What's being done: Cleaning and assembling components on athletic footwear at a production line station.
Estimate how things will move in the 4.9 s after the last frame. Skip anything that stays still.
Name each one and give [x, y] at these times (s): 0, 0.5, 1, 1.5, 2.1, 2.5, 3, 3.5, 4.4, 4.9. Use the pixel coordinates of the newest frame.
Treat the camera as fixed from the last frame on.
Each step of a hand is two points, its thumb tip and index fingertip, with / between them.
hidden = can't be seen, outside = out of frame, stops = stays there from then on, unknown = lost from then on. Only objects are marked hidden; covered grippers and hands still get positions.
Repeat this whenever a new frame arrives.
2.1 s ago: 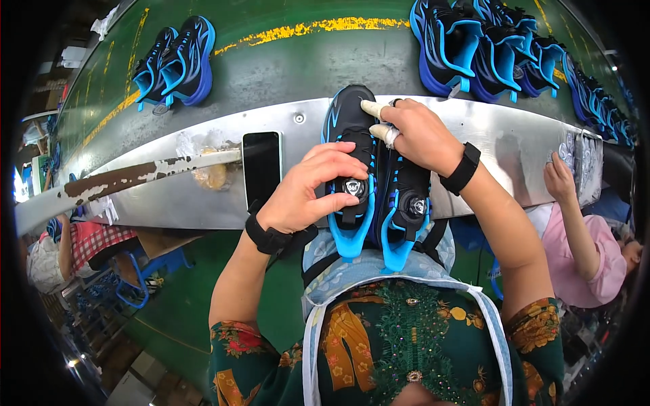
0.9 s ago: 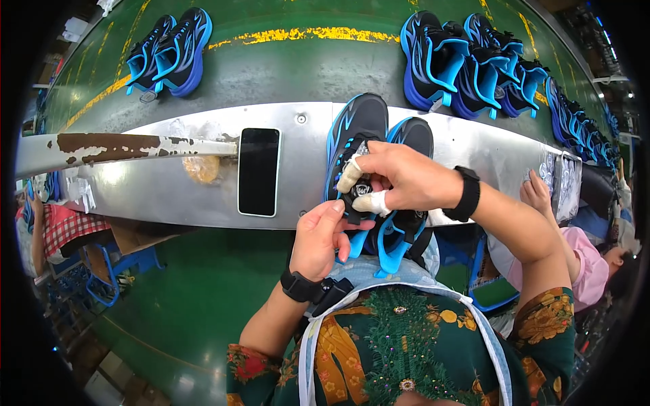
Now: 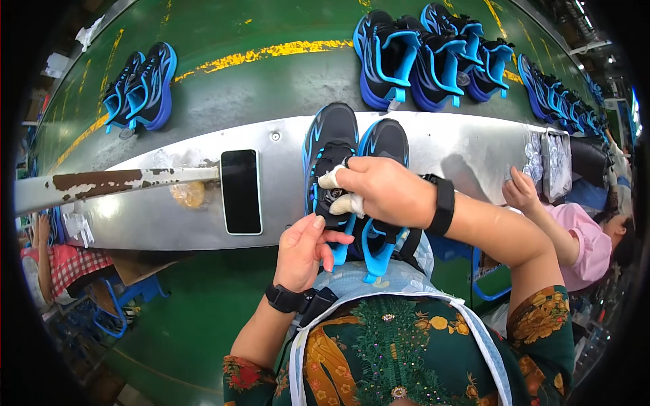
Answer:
black and blue sneaker: [331, 175] [330, 188] [330, 165] [230, 27] [231, 38] [232, 45] [233, 54] stops
black and blue sneaker: [384, 191] [384, 191] [371, 191] [267, 56] [259, 52] stops
black and blue sneaker: [386, 61] [386, 61] [386, 61] [386, 61] [386, 61] [349, 75] [312, 148] [326, 137] [326, 137] [333, 146]
black and blue sneaker: [437, 69] [437, 69] [437, 69] [437, 69] [440, 59] [427, 92] [455, 195] [433, 181] [466, 180] [472, 187]
left hand: [317, 216]/[337, 218] [319, 248]/[323, 241] [353, 233]/[347, 193] [239, 77]/[232, 39] [376, 103]/[376, 80] [361, 122]/[355, 103] [353, 229]/[353, 218] [399, 218]/[399, 220] [397, 211]/[400, 211] [325, 179]/[317, 171]
right hand: [340, 208]/[324, 184] [405, 209]/[386, 179] [385, 226]/[374, 196] [459, 156]/[452, 135] [429, 97]/[429, 64] [402, 146]/[402, 124] [419, 229]/[407, 212] [438, 199]/[402, 188] [421, 196]/[425, 179] [365, 176]/[354, 163]

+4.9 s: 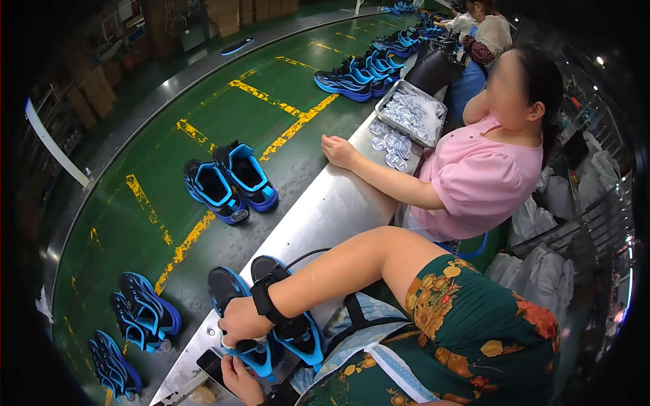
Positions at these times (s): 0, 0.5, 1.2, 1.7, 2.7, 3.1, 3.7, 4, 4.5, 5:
black and blue sneaker: [240, 320] [254, 319] [256, 313] [270, 307] [267, 308] [277, 304] [280, 301] [281, 299] [285, 296] [287, 290]
black and blue sneaker: [287, 310] [287, 310] [287, 310] [287, 310] [302, 295] [301, 288] [307, 283] [309, 279] [313, 273] [317, 266]
left hand: [237, 358]/[233, 354] [261, 346]/[271, 347] [265, 340]/[274, 334] [279, 327]/[286, 323] [277, 321]/[272, 309] [294, 319]/[287, 305] [291, 317]/[285, 300] [292, 312]/[283, 293] [300, 308]/[290, 287] [291, 301]/[282, 286]
right hand: [252, 340]/[238, 340] [259, 331]/[247, 330] [267, 332]/[250, 331] [272, 324]/[262, 313] [318, 295]/[312, 282] [320, 298]/[307, 282] [319, 298]/[314, 280] [324, 293]/[317, 277] [322, 286]/[319, 268] [326, 282]/[318, 267]

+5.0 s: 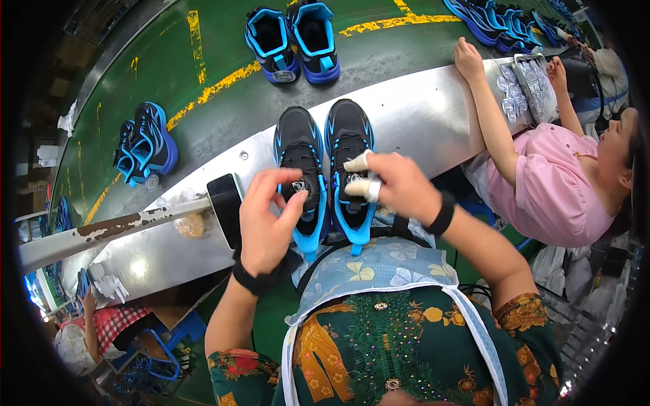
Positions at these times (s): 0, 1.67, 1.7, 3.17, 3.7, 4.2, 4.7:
black and blue sneaker: [302, 178] [322, 165] [322, 165] [335, 173] stops
black and blue sneaker: [351, 171] [370, 159] [371, 158] [388, 159] [391, 159] [391, 156] [388, 150]
left hand: [298, 196]/[297, 172] [377, 189]/[388, 191] [379, 188]/[389, 191] [351, 202]/[343, 167] [364, 202]/[347, 170] [330, 175]/[335, 150] [340, 200]/[356, 198]
right hand: [351, 193]/[352, 169] [385, 176]/[378, 154] [386, 175]/[377, 155] [333, 138]/[315, 116] [337, 143]/[316, 120] [338, 135]/[321, 116] [354, 197]/[342, 179]

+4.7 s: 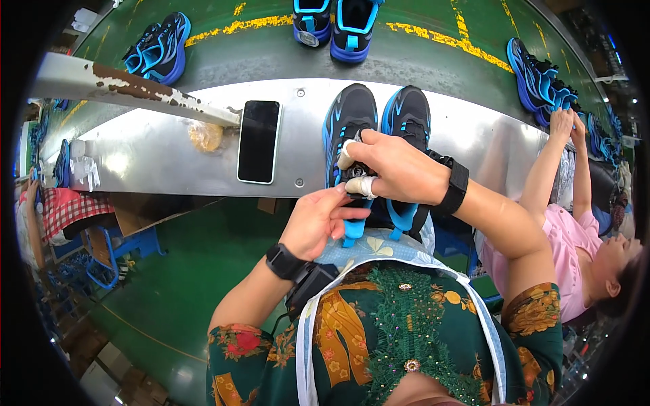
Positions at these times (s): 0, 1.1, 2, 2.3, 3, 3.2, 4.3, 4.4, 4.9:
black and blue sneaker: [350, 157] [360, 157] [367, 159] [361, 164] [400, 24] stops
black and blue sneaker: [406, 157] [406, 157] [423, 161] [420, 166] [445, 30] stops
black and blue sneaker: [312, 18] [312, 18] [312, 18] [312, 18] [312, 18] outside [419, 156] stops
black and blue sneaker: [353, 26] [353, 26] [353, 26] [353, 26] [353, 26] [327, 4] [415, 173] [422, 179] [425, 181]
left hand: [339, 186]/[355, 191] [332, 205]/[314, 156] [356, 184]/[357, 137] [346, 200]/[322, 145] [315, 58]/[318, 51] [275, 40]/[268, 12] [384, 220]/[392, 224] [384, 214]/[393, 218] [411, 206]/[409, 216]
right hand: [355, 190]/[352, 166] [419, 224]/[434, 159] [393, 202]/[382, 171] [427, 204]/[445, 150] [390, 60]/[383, 32] [330, 46]/[326, 23] [433, 184]/[404, 167] [442, 190]/[418, 178] [435, 206]/[418, 180]

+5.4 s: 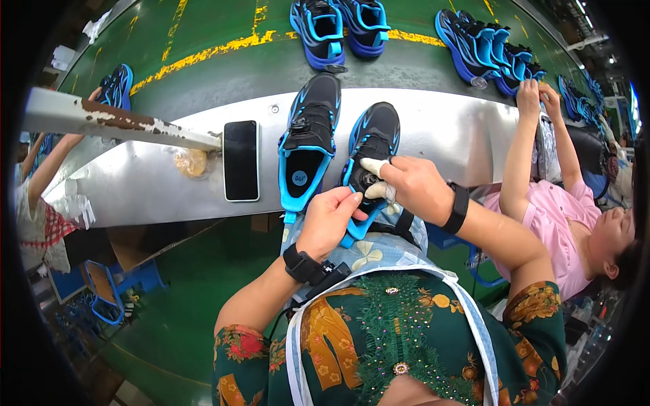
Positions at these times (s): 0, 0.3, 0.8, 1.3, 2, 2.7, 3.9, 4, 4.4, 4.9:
black and blue sneaker: [309, 142] [309, 142] [317, 147] [319, 145] [329, 168] [329, 169] [329, 166] [327, 166] [328, 166] [332, 170]
left hand: [359, 195]/[365, 203] [324, 198]/[333, 191] [299, 169]/[299, 170] [323, 175]/[322, 177] [337, 180]/[340, 159] [338, 182]/[337, 162] [334, 184]/[341, 157] [332, 184]/[339, 156] [336, 185]/[340, 157] [340, 198]/[343, 160]
right hand: [374, 199]/[364, 171] [364, 146]/[343, 113] [342, 153]/[306, 145] [329, 156]/[314, 132] [388, 186]/[387, 159] [383, 194]/[399, 177] [382, 185]/[389, 162] [379, 191]/[388, 168] [379, 193]/[384, 170] [388, 174]/[390, 155]

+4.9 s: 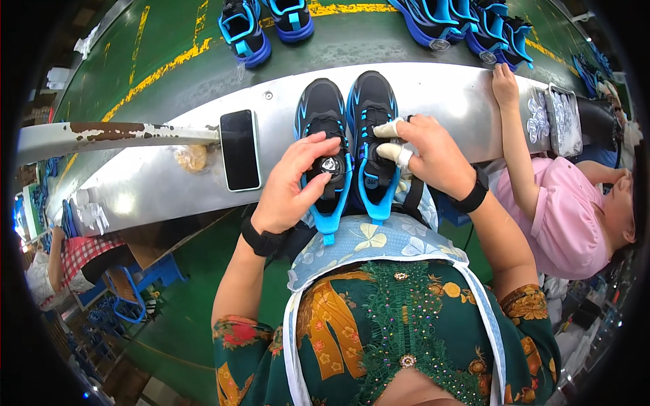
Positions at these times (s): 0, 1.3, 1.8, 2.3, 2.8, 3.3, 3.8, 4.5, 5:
black and blue sneaker: [324, 155] [323, 157] [320, 152] [308, 101] [299, 21] stops
black and blue sneaker: [374, 144] [375, 142] [372, 140] [356, 82] [338, 10] stops
black and blue sneaker: [428, 20] [428, 20] [428, 20] [428, 20] [428, 20] [400, 58] [344, 128] stops
black and blue sneaker: [458, 17] [458, 17] [458, 17] [458, 17] [458, 17] [442, 61] [399, 137] stops
left hand: [335, 184]/[334, 145] [316, 180]/[325, 155] [332, 209]/[321, 156] [294, 128]/[293, 95] [328, 84]/[338, 83] [353, 61]/[357, 53] [330, 191]/[349, 182] [389, 173]/[386, 184] [395, 174]/[399, 181]
right hand: [384, 154]/[385, 135] [358, 124]/[348, 104] [388, 163]/[375, 134] [368, 109]/[377, 63] [418, 31]/[419, 0] [431, 95]/[417, 84] [440, 168]/[415, 118] [412, 163]/[376, 146] [410, 157]/[402, 134]

